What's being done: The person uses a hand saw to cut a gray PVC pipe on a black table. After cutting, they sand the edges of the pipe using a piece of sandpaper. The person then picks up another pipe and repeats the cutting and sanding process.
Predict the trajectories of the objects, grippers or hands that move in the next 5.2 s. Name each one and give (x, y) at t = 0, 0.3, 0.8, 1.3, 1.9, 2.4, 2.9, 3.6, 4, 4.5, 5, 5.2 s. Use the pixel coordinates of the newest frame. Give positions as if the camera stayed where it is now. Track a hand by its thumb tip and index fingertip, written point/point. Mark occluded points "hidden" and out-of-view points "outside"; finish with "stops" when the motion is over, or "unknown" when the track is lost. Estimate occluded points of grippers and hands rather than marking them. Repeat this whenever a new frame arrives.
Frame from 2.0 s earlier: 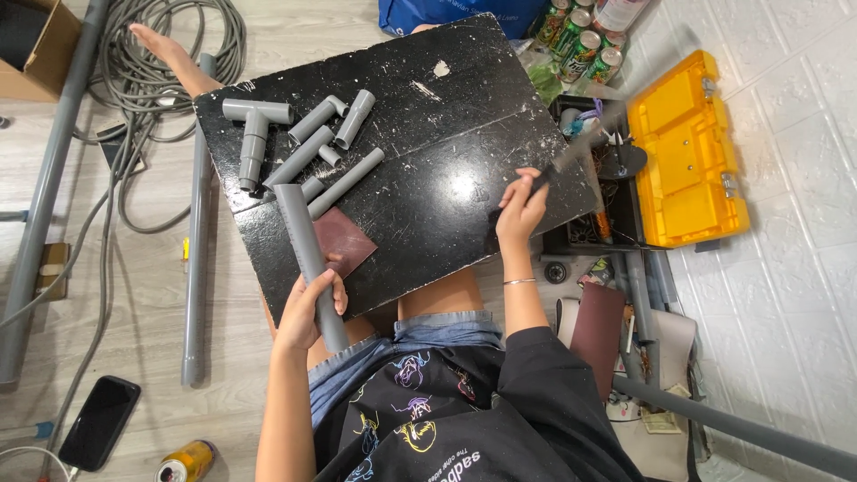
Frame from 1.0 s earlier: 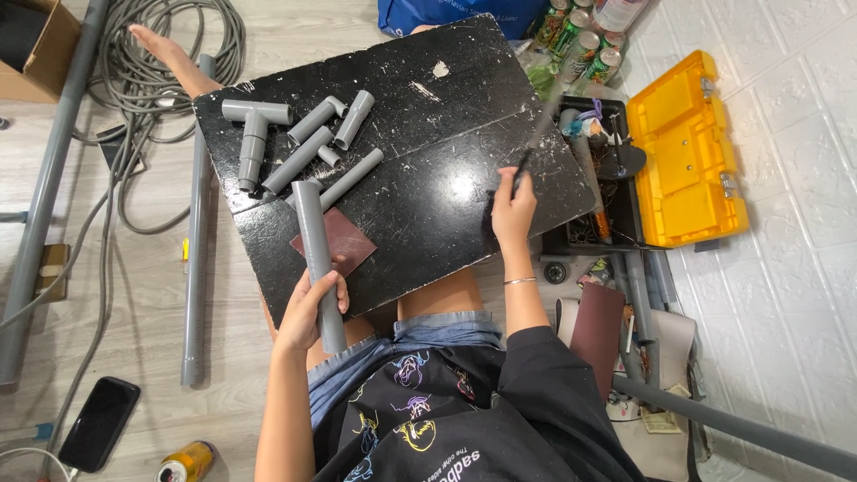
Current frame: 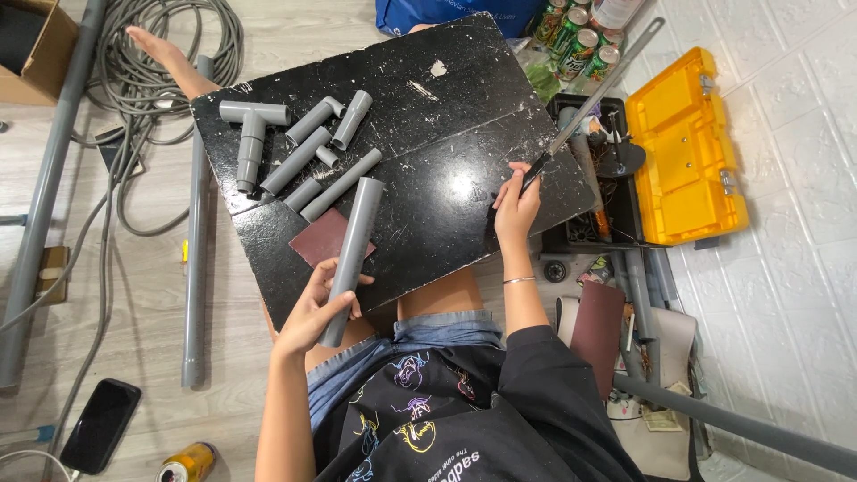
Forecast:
gray PVC pipe: (351, 261) (349, 255) (330, 244) (336, 233) (327, 245) (330, 221) (327, 218) (425, 221) (429, 216) stops
hand saw with black handle: (573, 122) (571, 122) (536, 134) (473, 137) (472, 138) (472, 138) (476, 135) (447, 147) (443, 148) (450, 150) (445, 162) (447, 175)
left hand: (349, 295)/(347, 258) (335, 281)/(348, 259) (341, 280)/(341, 251) (348, 290)/(335, 246) (360, 304)/(353, 261) (331, 277)/(333, 244) (322, 271)/(330, 238) (410, 316)/(393, 266) (294, 307)/(303, 273) (212, 328)/(179, 282) (352, 275)/(336, 240) (387, 286)/(354, 236)
right hand: (520, 172)/(511, 167) (519, 172)/(508, 168) (506, 173)/(495, 173) (483, 184)/(485, 174) (483, 185)/(485, 176) (483, 186)/(485, 175) (485, 184)/(487, 173) (430, 213)/(422, 195) (431, 211)/(426, 194) (437, 211)/(430, 189) (439, 202)/(426, 193) (443, 199)/(428, 194)

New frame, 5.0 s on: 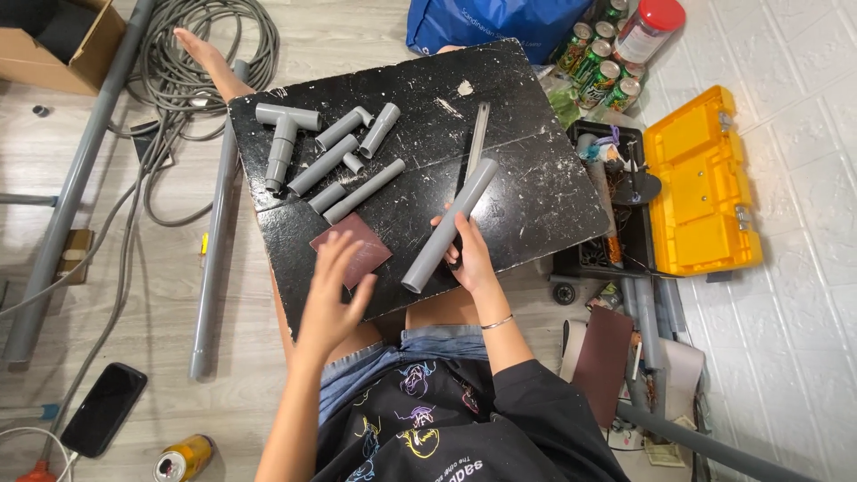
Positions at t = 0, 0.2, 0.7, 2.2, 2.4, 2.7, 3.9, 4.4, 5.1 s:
gray PVC pipe: (450, 226) (451, 226) (442, 232) (434, 243) (433, 243) (436, 246) (413, 250) (407, 250) (402, 251)
hand saw with black handle: (470, 177) (471, 189) (467, 183) (456, 188) (454, 188) (475, 192) (472, 183) (467, 181) (488, 191)
left hand: (374, 277)/(363, 241) (406, 292)/(378, 240) (408, 290)/(392, 259) (403, 293)/(379, 287) (402, 291)/(378, 286) (403, 291)/(377, 280) (353, 275)/(355, 285) (318, 262)/(343, 286) (371, 282)/(354, 279)
right hand: (461, 214)/(448, 204) (466, 212)/(450, 206) (445, 226)/(441, 216) (447, 225)/(440, 221) (447, 225)/(442, 224) (472, 218)/(457, 214) (459, 234)/(448, 216) (447, 249)/(442, 220) (469, 221)/(461, 204)

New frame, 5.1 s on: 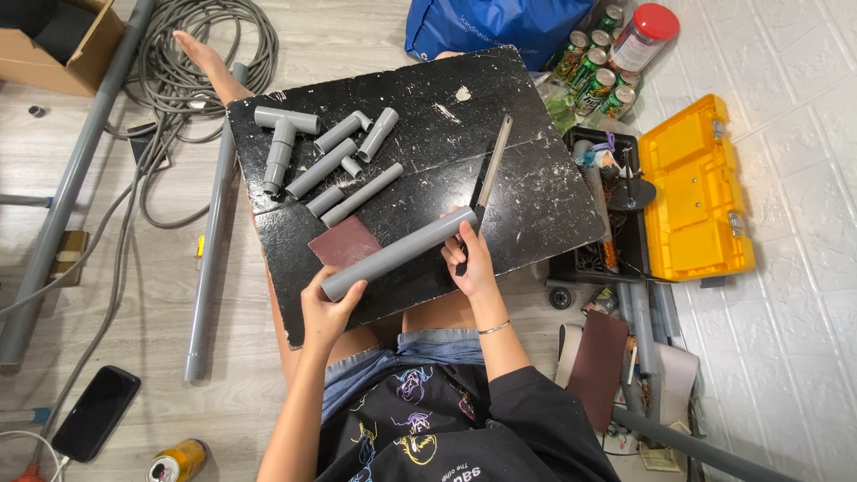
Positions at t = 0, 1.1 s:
left hand: (368, 285)/(351, 282) (332, 272)/(345, 289)

